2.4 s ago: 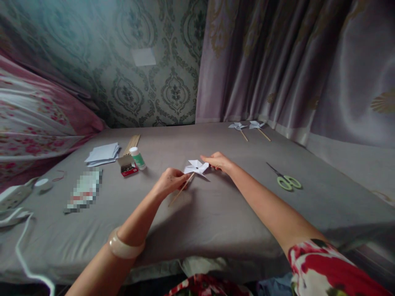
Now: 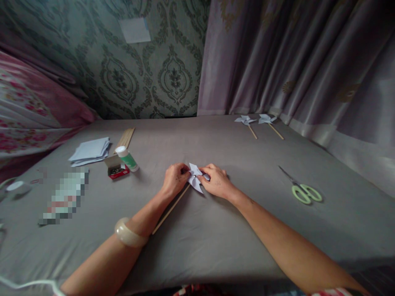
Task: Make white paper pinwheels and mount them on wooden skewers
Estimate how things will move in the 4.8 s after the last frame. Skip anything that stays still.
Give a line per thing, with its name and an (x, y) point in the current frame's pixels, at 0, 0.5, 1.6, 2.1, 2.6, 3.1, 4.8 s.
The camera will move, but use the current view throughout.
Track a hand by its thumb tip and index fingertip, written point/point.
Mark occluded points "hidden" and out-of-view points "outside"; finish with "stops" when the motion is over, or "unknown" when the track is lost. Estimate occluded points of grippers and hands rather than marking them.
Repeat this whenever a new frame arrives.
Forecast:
left hand: (188, 173)/(190, 173) (186, 176)/(190, 173) (187, 171)/(188, 169) (189, 171)/(191, 172) (189, 173)/(192, 171) (190, 172)/(192, 173) (203, 196)/(192, 206)
right hand: (198, 176)/(196, 171) (207, 172)/(202, 166) (200, 176)/(202, 170) (197, 178)/(199, 173) (198, 179)/(199, 173) (198, 179)/(199, 172) (207, 175)/(202, 170)

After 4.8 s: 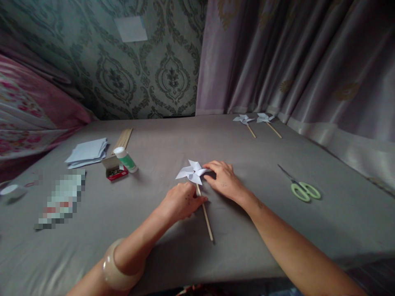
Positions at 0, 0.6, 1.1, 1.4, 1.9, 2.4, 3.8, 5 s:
white paper pinwheel on wooden skewer: (194, 173) (193, 173) (193, 173) (195, 172) (195, 168) (185, 141) (182, 125) (182, 125)
left hand: (204, 196)/(193, 206) (188, 176)/(186, 173) (188, 176)/(187, 173) (196, 180)/(187, 186) (197, 190)/(194, 194) (189, 164)/(188, 169) (188, 159)/(188, 155) (187, 160)/(187, 157)
right hand: (207, 175)/(202, 170) (196, 178)/(195, 171) (196, 177)/(196, 168) (210, 168)/(204, 165) (214, 163)/(208, 160) (200, 168)/(199, 171) (205, 156)/(198, 143) (202, 149)/(191, 145)

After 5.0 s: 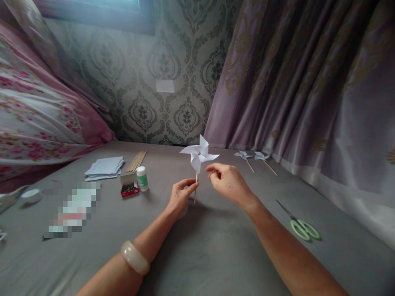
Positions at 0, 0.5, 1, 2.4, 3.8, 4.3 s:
white paper pinwheel on wooden skewer: (199, 155) (200, 156) (201, 156) (201, 157) (222, 151) (225, 155)
right hand: (215, 176)/(206, 172) (209, 188)/(200, 188) (223, 171)/(222, 149) (204, 224)/(200, 233) (225, 177)/(225, 178) (229, 168)/(233, 169)

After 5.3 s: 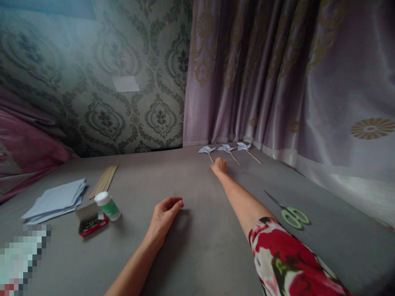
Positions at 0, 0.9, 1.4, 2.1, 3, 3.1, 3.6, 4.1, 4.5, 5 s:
left hand: (184, 201)/(183, 200) (184, 201)/(183, 201) (184, 201)/(184, 201) (184, 201)/(184, 201) (184, 201)/(184, 202) (184, 201)/(184, 201) (183, 202)/(183, 202) (184, 205)/(184, 205) (184, 208)/(186, 207) (186, 219)/(192, 219)

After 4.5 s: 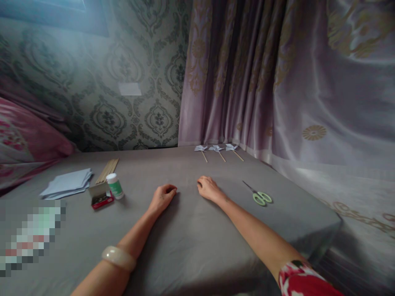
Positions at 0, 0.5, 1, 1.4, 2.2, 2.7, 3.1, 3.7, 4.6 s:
white paper square: (67, 182) (67, 182) (67, 182) (67, 182) (67, 182) (67, 182) (67, 182) (76, 179) (75, 178)
left hand: (176, 190)/(178, 190) (177, 198)/(182, 199) (167, 198)/(169, 202) (84, 171)/(87, 175) (82, 185)/(76, 185) (88, 188)/(74, 188) (88, 188)/(73, 189) (86, 185)/(73, 189) (83, 185)/(73, 189)
right hand: (198, 185)/(196, 184) (200, 187)/(197, 185) (201, 188)/(198, 188) (201, 189)/(197, 189) (195, 192)/(194, 190) stops

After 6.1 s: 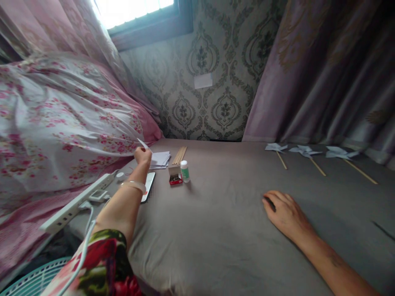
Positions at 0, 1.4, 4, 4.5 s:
white paper square: hidden (255, 181) (226, 163) (225, 162)
green-handled scissors: (385, 229) (385, 229) outside outside
right hand: (265, 200)/(262, 197) (276, 185)/(267, 191) outside outside

